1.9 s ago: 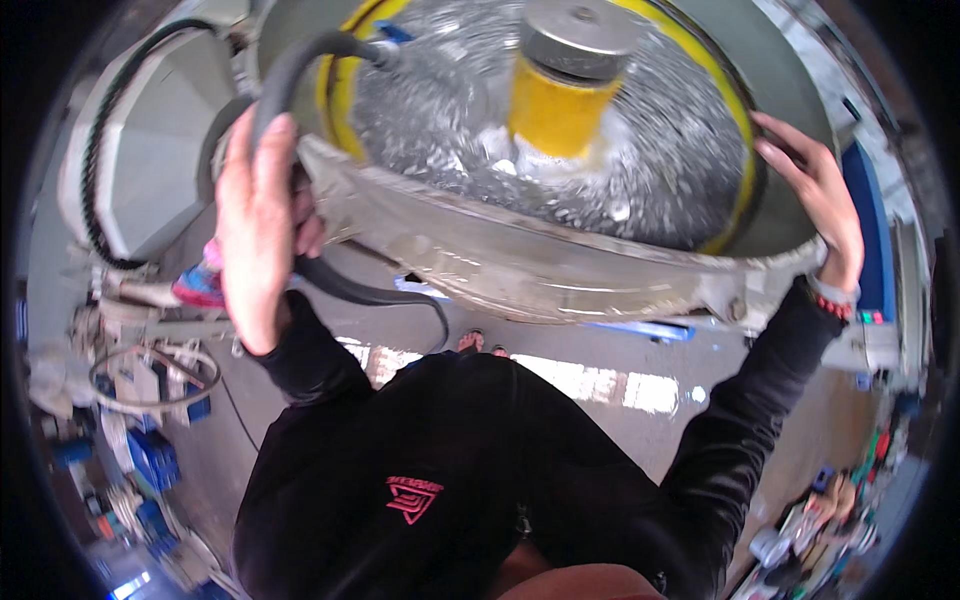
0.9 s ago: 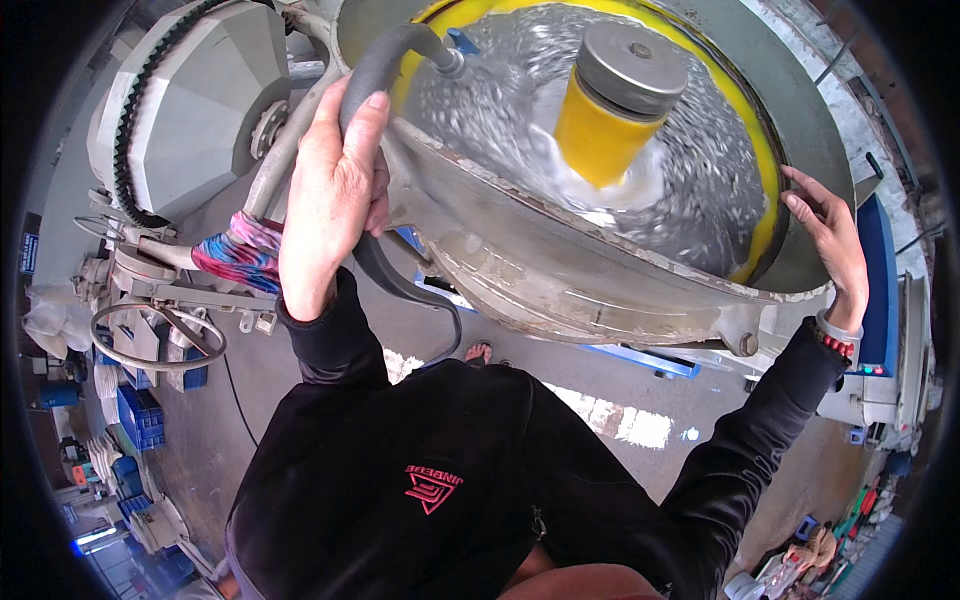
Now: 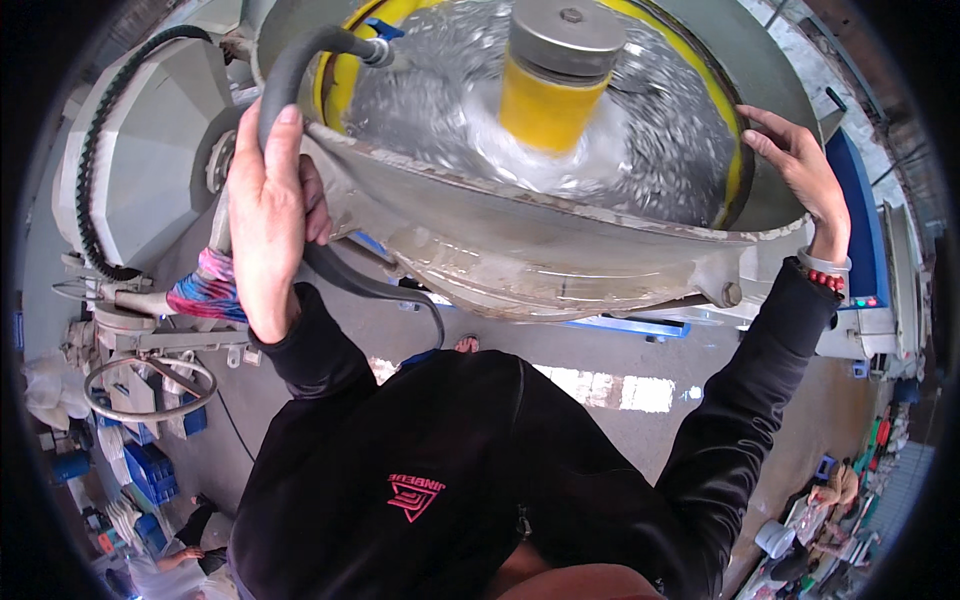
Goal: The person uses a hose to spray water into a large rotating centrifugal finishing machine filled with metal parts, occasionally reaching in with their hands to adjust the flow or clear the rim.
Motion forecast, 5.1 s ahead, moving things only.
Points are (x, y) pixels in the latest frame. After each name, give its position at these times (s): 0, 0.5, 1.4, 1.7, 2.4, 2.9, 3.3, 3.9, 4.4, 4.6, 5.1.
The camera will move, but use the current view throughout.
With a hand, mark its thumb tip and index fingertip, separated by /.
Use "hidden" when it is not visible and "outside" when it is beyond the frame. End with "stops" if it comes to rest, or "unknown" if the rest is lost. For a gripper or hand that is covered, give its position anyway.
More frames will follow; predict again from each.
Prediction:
left hand: (289, 106)/(296, 97) (291, 102)/(302, 99) (304, 106)/(298, 94) (302, 101)/(301, 92) (301, 101)/(302, 93) (308, 99)/(301, 92) (305, 100)/(300, 92) stops

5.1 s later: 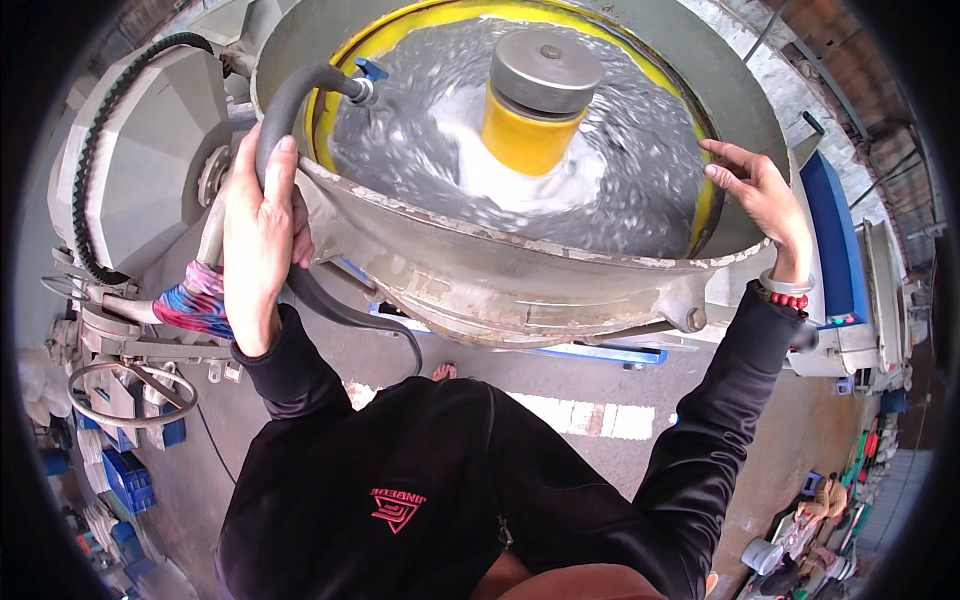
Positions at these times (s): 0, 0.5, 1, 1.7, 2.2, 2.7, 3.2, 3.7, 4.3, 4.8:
dark grey rubber hose with blue valve: (273, 132) (271, 136) (274, 140) (274, 138) (278, 136) (223, 159) hidden hidden (57, 182) hidden
left hand: (287, 135)/(289, 126) (285, 139)/(288, 128) (288, 137)/(291, 124) (289, 136)/(291, 123) (289, 142)/(291, 123) (184, 216)/(218, 145) unknown
right hand: (707, 170)/(703, 142) (704, 163)/(704, 133) (728, 138)/(721, 116) (710, 165)/(705, 140) (710, 176)/(702, 141) (444, 29)/outside (326, 19)/(342, 33) (327, 21)/(373, 22) (352, 37)/(382, 26) (318, 44)/(335, 23)

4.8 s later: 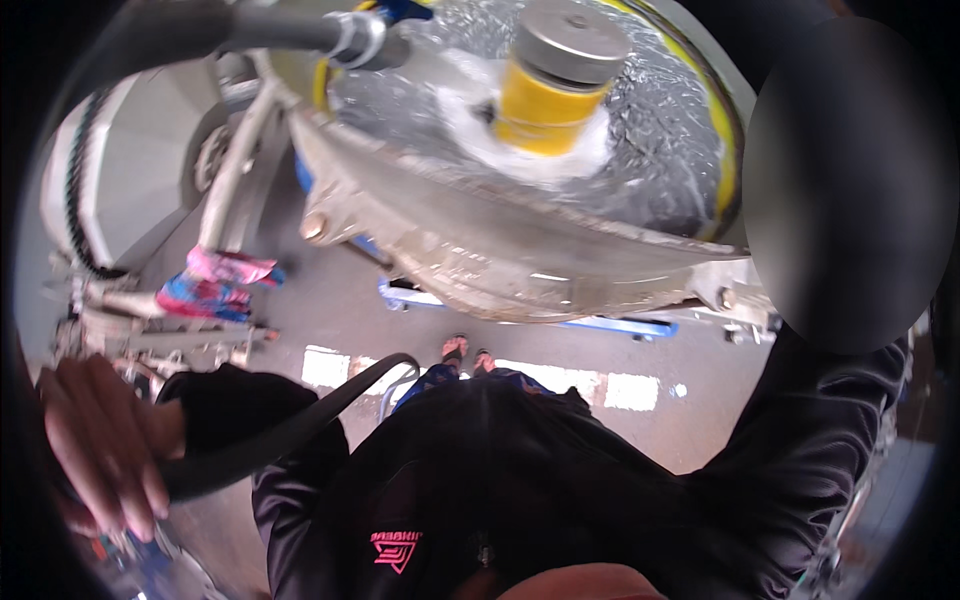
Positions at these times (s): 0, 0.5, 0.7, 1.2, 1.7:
dark grey rubber hose with blue valve: hidden hidden hidden (162, 359) (82, 418)
right hand: outside (407, 1)/(406, 23) outside/(468, 10) outside unknown

